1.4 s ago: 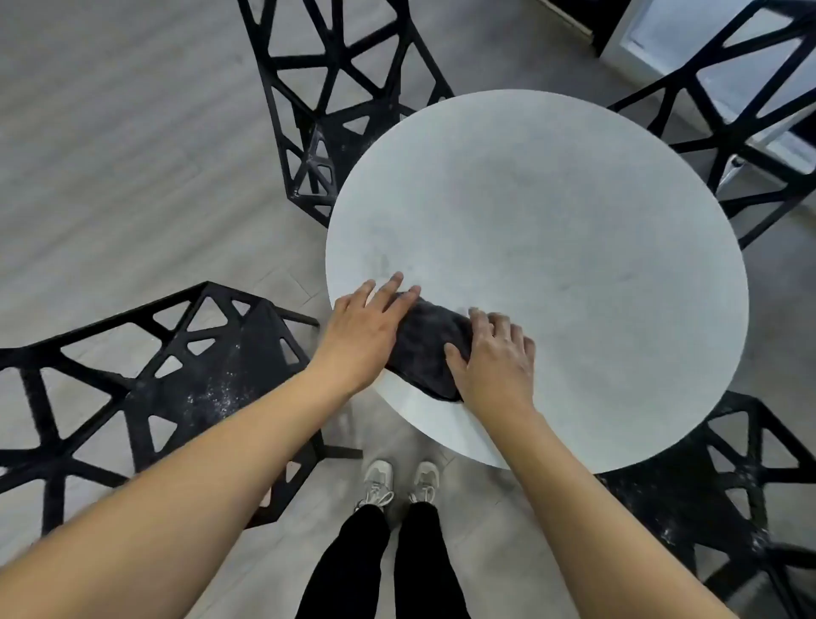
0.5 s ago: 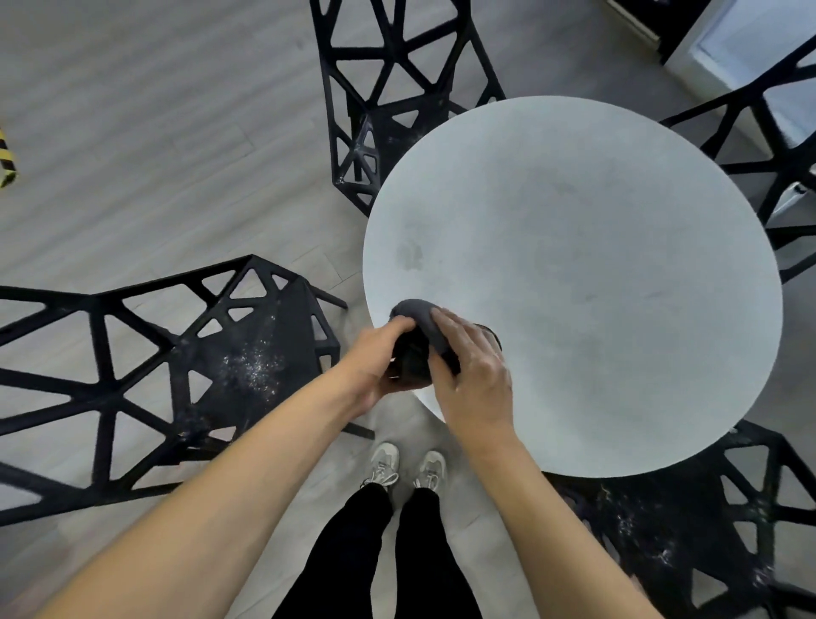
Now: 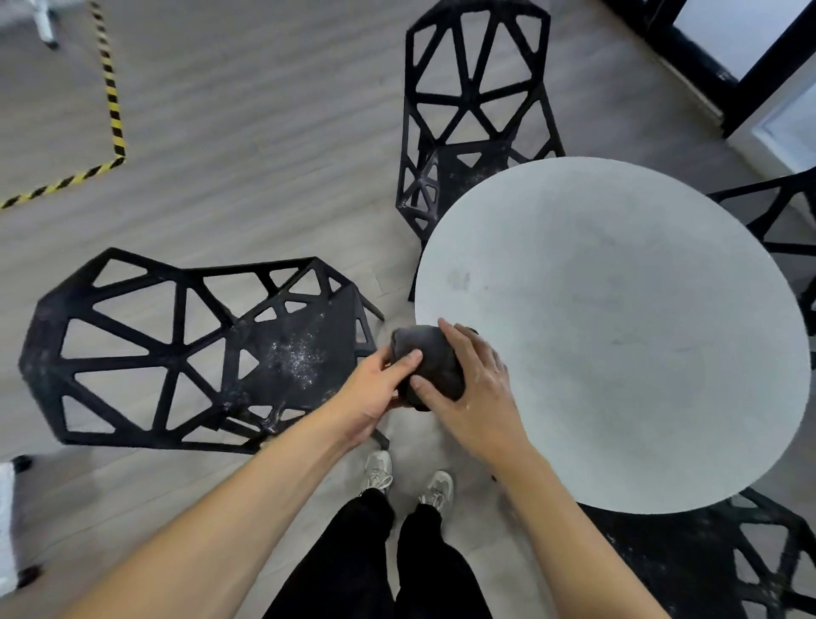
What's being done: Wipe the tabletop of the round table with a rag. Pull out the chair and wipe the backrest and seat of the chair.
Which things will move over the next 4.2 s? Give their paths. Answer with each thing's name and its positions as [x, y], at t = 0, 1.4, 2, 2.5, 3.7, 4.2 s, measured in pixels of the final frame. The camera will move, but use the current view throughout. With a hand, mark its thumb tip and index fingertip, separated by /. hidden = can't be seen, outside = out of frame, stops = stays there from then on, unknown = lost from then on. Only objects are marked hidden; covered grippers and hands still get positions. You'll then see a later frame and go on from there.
dark gray rag: [428, 361] [73, 377] [57, 328] [164, 288] [331, 300] [353, 368]
black geometric lattice chair: [236, 357] [236, 357] [236, 357] [238, 364] [262, 350] [277, 351]
left hand: [417, 352]/[423, 349] [33, 472]/[16, 443] [8, 409]/outside [99, 439]/[79, 417] [206, 448]/[204, 430] [169, 433]/[172, 418]
right hand: [417, 379]/[444, 320] [89, 394]/[48, 353] [70, 340]/[34, 306] [172, 298]/[156, 277] [328, 303]/[329, 289] [347, 370]/[354, 354]

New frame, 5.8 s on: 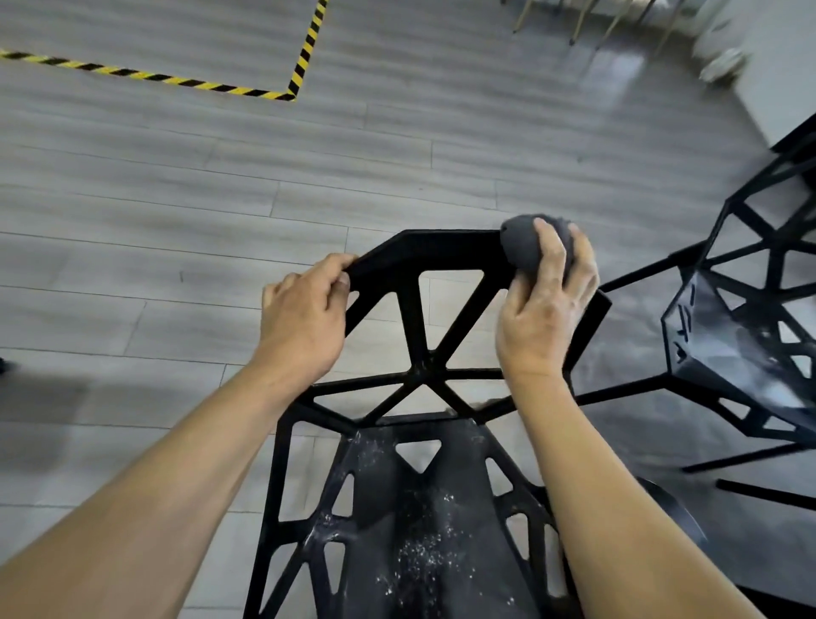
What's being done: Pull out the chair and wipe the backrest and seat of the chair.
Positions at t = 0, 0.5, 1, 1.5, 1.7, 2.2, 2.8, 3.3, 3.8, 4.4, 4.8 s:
dark gray rag: [532, 244] [499, 237] [402, 205] [421, 223] [334, 282] [323, 317] [291, 366] [343, 346] [427, 289] [421, 378] [444, 329]
black geometric lattice chair: [418, 430] [425, 430] [422, 447] [420, 471] [424, 477] [414, 497] [412, 512] [414, 489] [417, 523] [418, 501] [425, 497]
left hand: [338, 271]/[357, 255] [319, 256]/[369, 263] [337, 275]/[359, 258] [304, 390]/[309, 361] [301, 398]/[311, 386] [297, 404]/[310, 392] [310, 401]/[306, 398] [299, 400]/[305, 388] [367, 281]/[373, 238] stops
right hand: [530, 275]/[546, 226] [487, 272]/[484, 222] [405, 222]/[408, 175] [426, 250]/[433, 195] [346, 307]/[334, 264] [339, 336]/[337, 300] [309, 381]/[295, 353] [355, 365]/[347, 338] [449, 311]/[440, 275] [423, 396]/[427, 377] [450, 348]/[457, 325]

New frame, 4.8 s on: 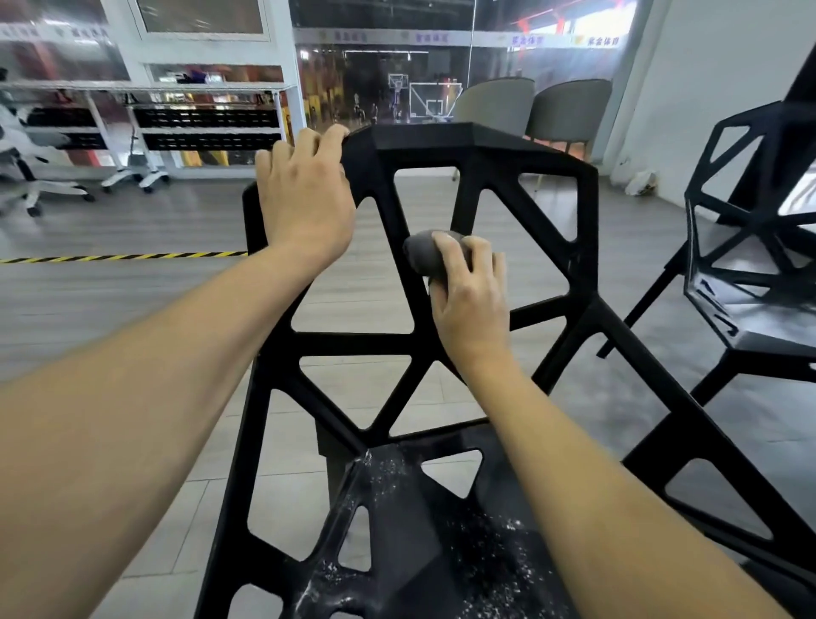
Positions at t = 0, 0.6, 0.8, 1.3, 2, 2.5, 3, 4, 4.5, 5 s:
dark gray rag: [430, 253] [434, 262] [434, 285] [520, 128] [569, 192] [546, 296] [541, 289] [411, 321] [259, 370] [242, 441]
black geometric lattice chair: [446, 439] [447, 433] [450, 435] [453, 429] [457, 432] [453, 434] [449, 434] [422, 446] [429, 449] [420, 451]
left hand: [327, 163]/[334, 127] [329, 167]/[332, 127] [332, 170]/[333, 134] [449, 166]/[457, 113] [450, 161]/[459, 114] [448, 159]/[460, 112] [442, 161]/[457, 114] [248, 469]/[263, 428] [237, 470]/[258, 433] [222, 470]/[268, 464]
right hand: [444, 280]/[442, 241] [445, 286]/[445, 248] [443, 314]/[446, 272] [540, 158]/[528, 106] [582, 223]/[578, 180] [543, 324]/[561, 289] [536, 316]/[554, 285] [412, 339]/[411, 300] [280, 388]/[242, 350] [271, 442]/[220, 409]

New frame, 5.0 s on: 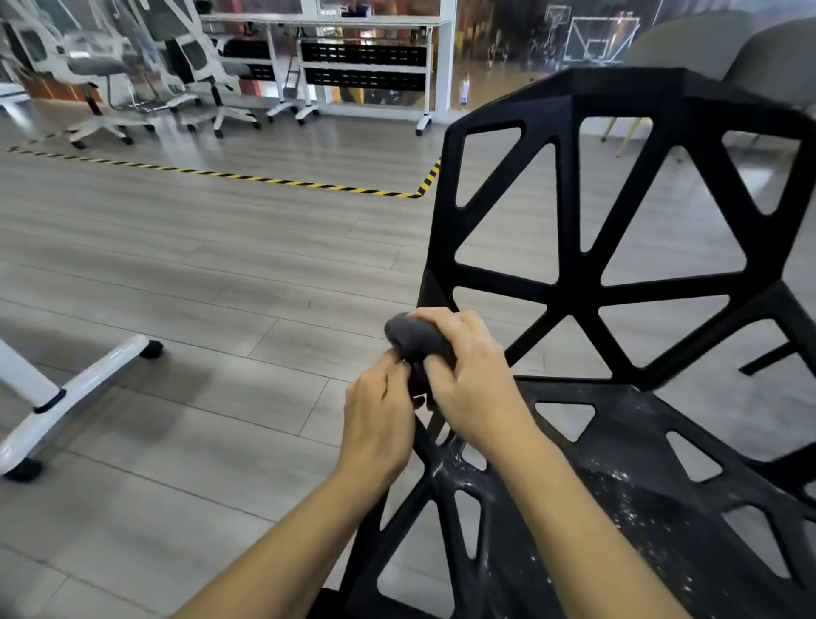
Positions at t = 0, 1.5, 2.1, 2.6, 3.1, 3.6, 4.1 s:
dark gray rag: [417, 341] [412, 413] [523, 368] [487, 396] [450, 413] [457, 442] [453, 463]
black geometric lattice chair: [565, 391] [569, 403] [613, 409] [574, 398] [557, 400] stops
left hand: [396, 359]/[429, 365] [377, 354]/[419, 359] [426, 335]/[432, 283] [423, 340]/[429, 284] [419, 347]/[433, 294] [418, 346]/[436, 299] [418, 346]/[436, 302]
right hand: [436, 348]/[407, 311] [429, 453]/[411, 392] [528, 383]/[530, 351] [500, 406]/[486, 382] [455, 418]/[441, 417] [467, 464]/[454, 421] [471, 488]/[456, 453]

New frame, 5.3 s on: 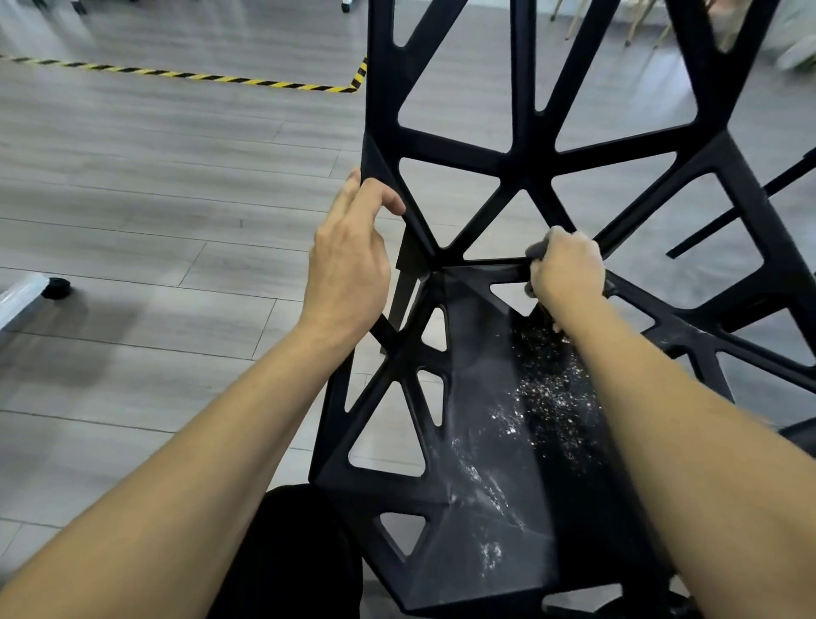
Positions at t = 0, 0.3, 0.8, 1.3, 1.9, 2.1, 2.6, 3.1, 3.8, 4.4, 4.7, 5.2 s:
dark gray rag: [539, 253] [445, 264] [419, 342] [398, 394] [591, 255] [572, 254] [567, 259] [563, 281] [590, 316] [597, 368] [486, 424] [451, 459]
left hand: [353, 232]/[398, 208] [350, 232]/[390, 207] [351, 235]/[386, 211] [351, 232]/[386, 209] [464, 312]/[450, 268] [435, 331]/[413, 301] [430, 322]/[413, 302] [426, 313]/[412, 272] [424, 312]/[412, 277] [419, 302]/[410, 271] [416, 308]/[411, 280] [421, 307]/[423, 285]
right hand: [545, 265]/[551, 251] [443, 271]/[446, 260] [414, 358]/[410, 331] [404, 397]/[404, 366] [599, 267]/[609, 244] [585, 256]/[590, 247] [556, 264]/[554, 252] [567, 287]/[557, 267] [599, 330]/[602, 304] [601, 382]/[599, 352] [490, 442]/[484, 397] [444, 472]/[432, 427]

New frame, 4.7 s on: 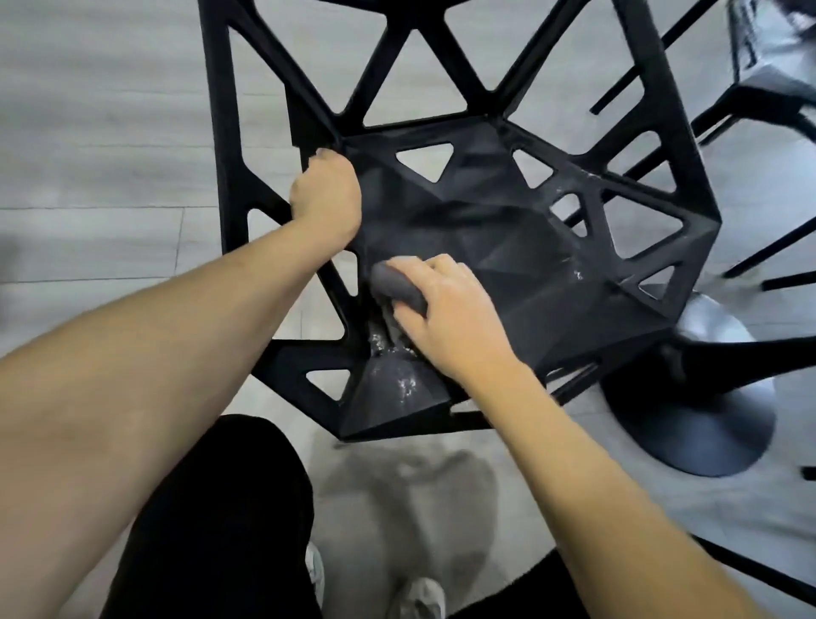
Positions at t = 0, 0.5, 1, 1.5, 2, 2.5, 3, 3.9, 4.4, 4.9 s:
dark gray rag: [398, 288] [365, 322] [490, 316] [513, 326] [379, 343] [458, 247] [499, 255] [495, 127] [592, 167] [609, 227]
left hand: [322, 189]/[312, 158] [326, 186]/[325, 162] [325, 187]/[326, 162] [322, 186]/[320, 164] [333, 190]/[316, 147] [420, 235]/[423, 192] [432, 232]/[422, 195] [477, 203]/[466, 155] stops
right hand: [402, 303]/[394, 265] [360, 334]/[345, 298] [488, 323]/[491, 292] [508, 341]/[520, 301] [384, 367]/[384, 319] [466, 255]/[476, 223] [506, 274]/[512, 241] [513, 134]/[510, 113] [612, 186]/[608, 167] [605, 247]/[618, 215]

